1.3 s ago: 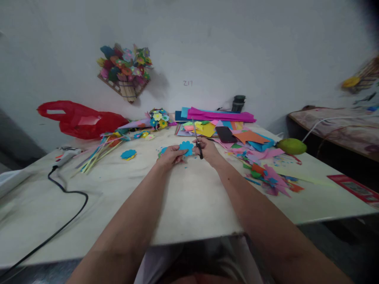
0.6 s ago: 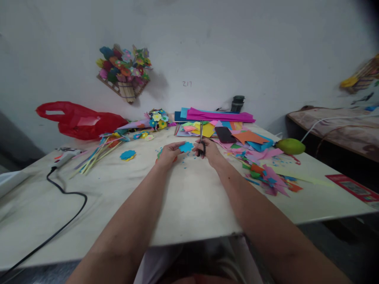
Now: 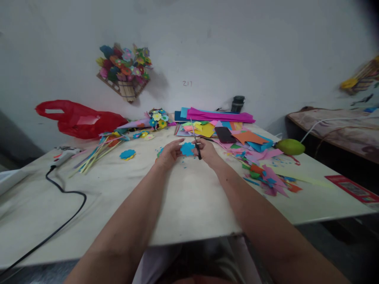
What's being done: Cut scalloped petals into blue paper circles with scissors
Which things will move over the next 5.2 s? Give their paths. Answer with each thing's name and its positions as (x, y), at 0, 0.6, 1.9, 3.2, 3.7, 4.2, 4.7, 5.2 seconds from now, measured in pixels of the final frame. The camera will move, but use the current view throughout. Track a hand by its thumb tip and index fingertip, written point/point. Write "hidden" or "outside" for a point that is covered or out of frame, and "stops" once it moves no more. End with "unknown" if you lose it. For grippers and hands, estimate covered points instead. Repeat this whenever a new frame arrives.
blue scalloped paper circle: (188, 149) (185, 151) (180, 148) stops
black-handled scissors: (197, 144) (196, 145) (192, 151) stops
left hand: (182, 144)/(185, 140) (188, 149)/(183, 150) (186, 145)/(179, 147) stops
right hand: (189, 150)/(192, 144) (191, 151)/(193, 144) (187, 154)/(192, 158) stops

